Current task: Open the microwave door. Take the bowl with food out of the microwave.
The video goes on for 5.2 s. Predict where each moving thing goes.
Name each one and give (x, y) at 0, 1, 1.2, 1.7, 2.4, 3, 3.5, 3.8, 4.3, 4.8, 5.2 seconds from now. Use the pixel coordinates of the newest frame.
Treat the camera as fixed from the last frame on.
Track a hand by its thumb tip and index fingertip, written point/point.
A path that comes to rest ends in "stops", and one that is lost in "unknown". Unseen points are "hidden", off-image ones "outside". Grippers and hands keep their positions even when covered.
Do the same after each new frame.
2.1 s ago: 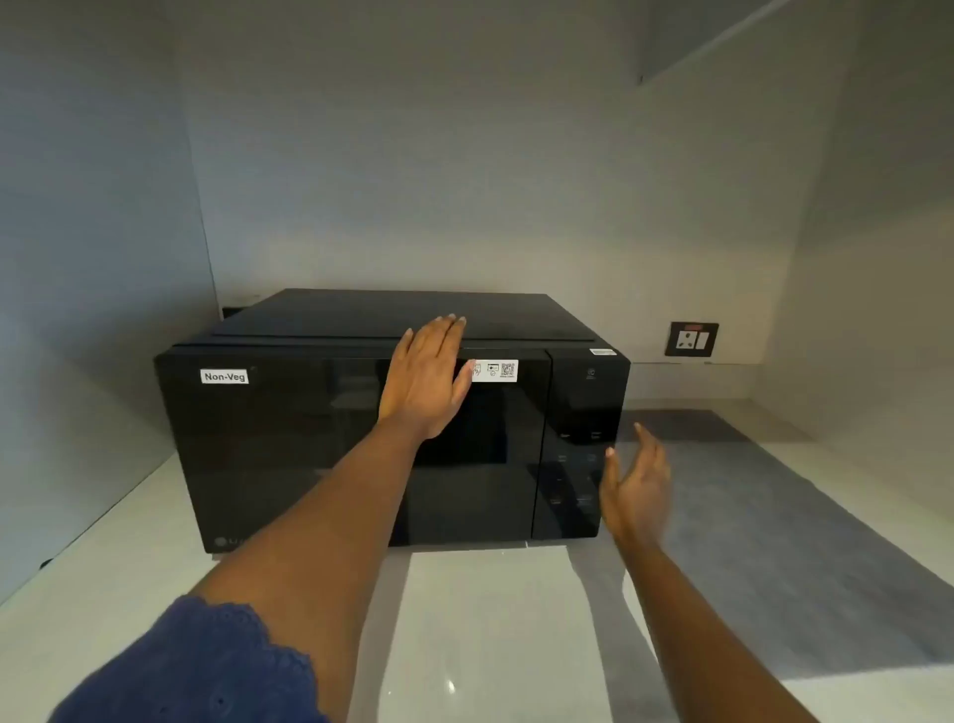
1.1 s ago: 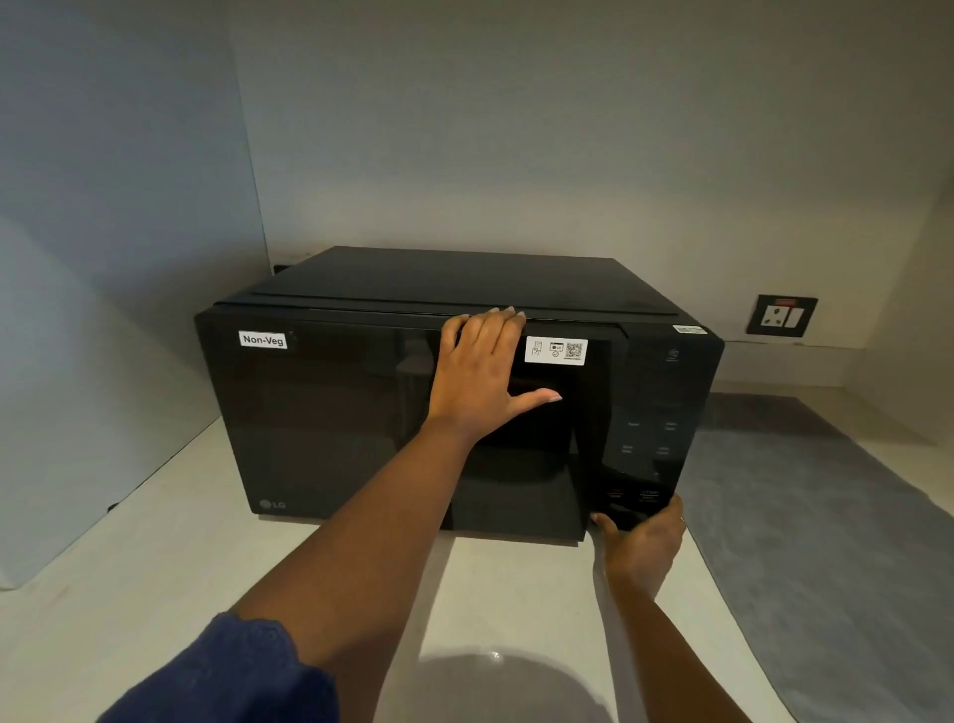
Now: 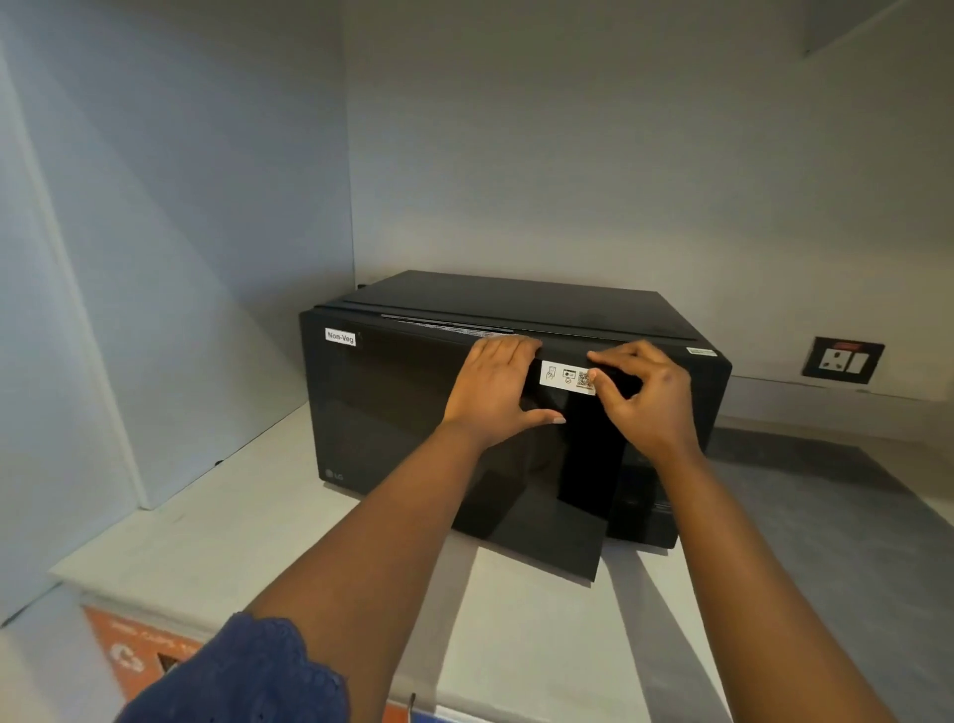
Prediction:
black microwave door: (447, 440) (339, 556) (267, 570) (212, 577) (188, 504) stops
glass bowl of orange food: hidden (443, 417) (443, 417) (443, 417) (443, 417) (443, 417) (456, 407) (447, 405) (469, 445) (668, 533) (856, 545)
left hand: (566, 413)/(536, 338) (316, 376)/(316, 375) (276, 391)/(280, 366) (235, 397)/(230, 363) (367, 396)/(384, 387) (409, 396)/(416, 389) (417, 393)/(426, 391) (424, 385)/(439, 392) (457, 416)/(467, 414) (620, 471)/(610, 463) (757, 512)/(748, 489)
right hand: (592, 370)/(594, 349) (268, 509)/(240, 482) (171, 520)/(115, 485) (84, 548)/(4, 489) (493, 447)/(487, 435) (501, 401)/(500, 417) (485, 411)/(491, 408) (488, 406)/(488, 416) (540, 431)/(537, 442) (713, 500)/(700, 512) (873, 536)/(849, 550)

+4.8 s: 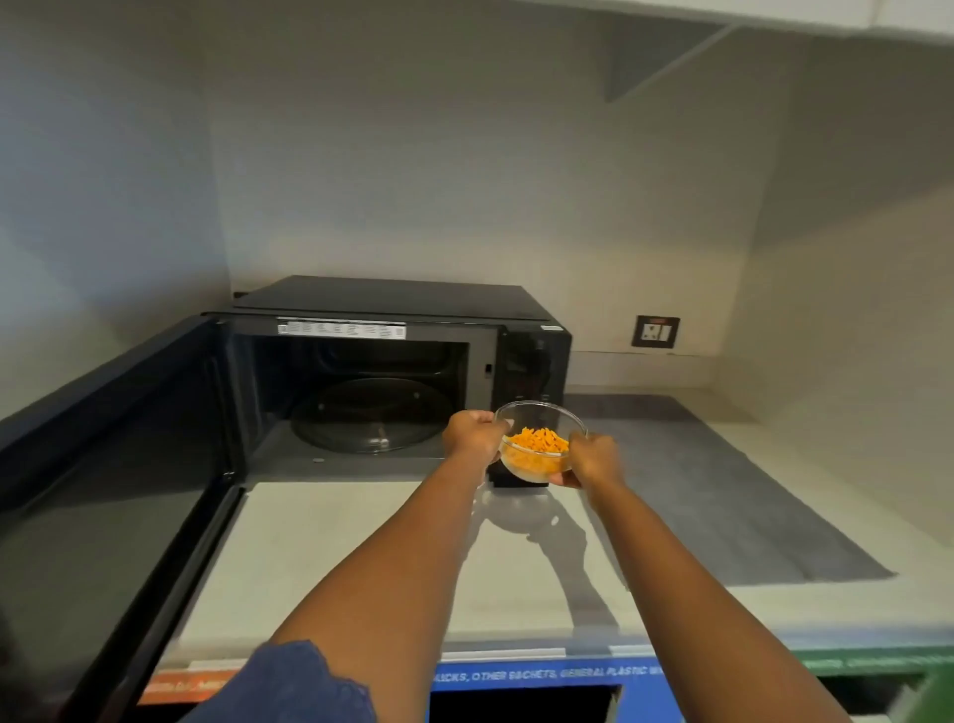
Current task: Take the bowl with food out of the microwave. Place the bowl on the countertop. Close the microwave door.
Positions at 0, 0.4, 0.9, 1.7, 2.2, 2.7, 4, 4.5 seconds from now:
black microwave door: (107, 519) (107, 519) (107, 519) (107, 519) (107, 519) (107, 519) (169, 561) (297, 526)
glass bowl of orange food: (538, 443) (666, 432) (706, 445) (687, 467) (645, 458) stops
left hand: (508, 423)/(500, 420) (604, 440)/(598, 427) (651, 459)/(639, 449) (642, 484)/(627, 470) (590, 456)/(591, 459) (380, 399)/(387, 402) (173, 350)/(202, 350) (245, 347)/(241, 343)
right hand: (574, 434)/(567, 446) (672, 442)/(660, 454) (711, 465)/(696, 476) (695, 489)/(690, 495) (657, 437)/(656, 424) (435, 413)/(417, 403) (205, 430)/(142, 401) (282, 360)/(278, 391)

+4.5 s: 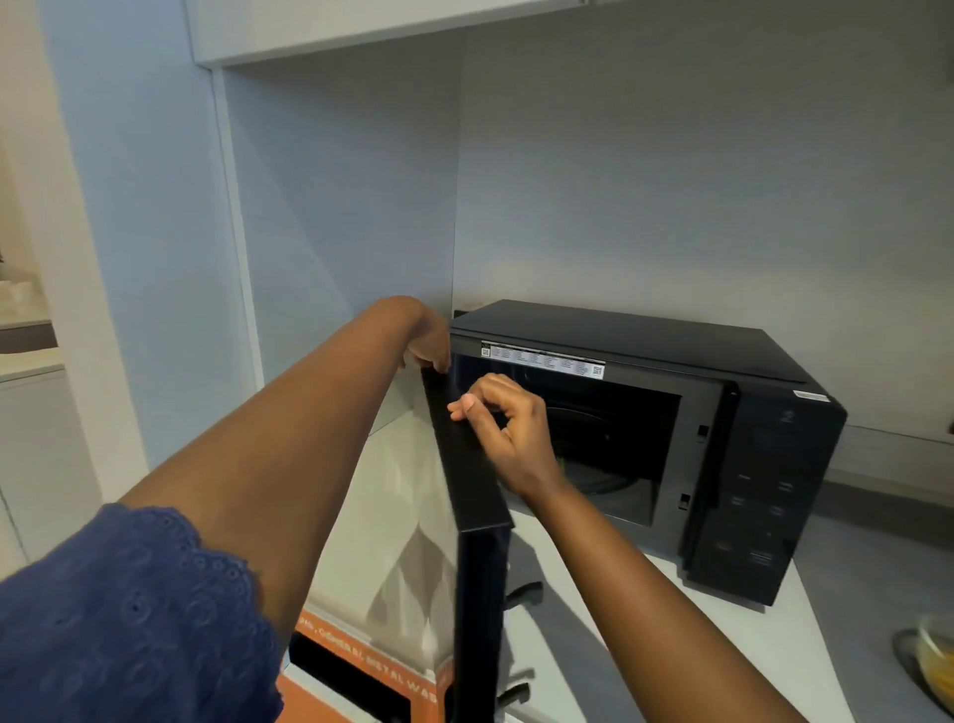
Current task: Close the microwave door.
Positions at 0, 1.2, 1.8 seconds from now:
black microwave door: (459, 544) (540, 460) (541, 447)
left hand: (440, 369)/(439, 363) (621, 374)/(603, 329) (627, 406)/(603, 352)
right hand: (464, 392)/(457, 420) (624, 437)/(652, 349) (628, 419)/(648, 355)

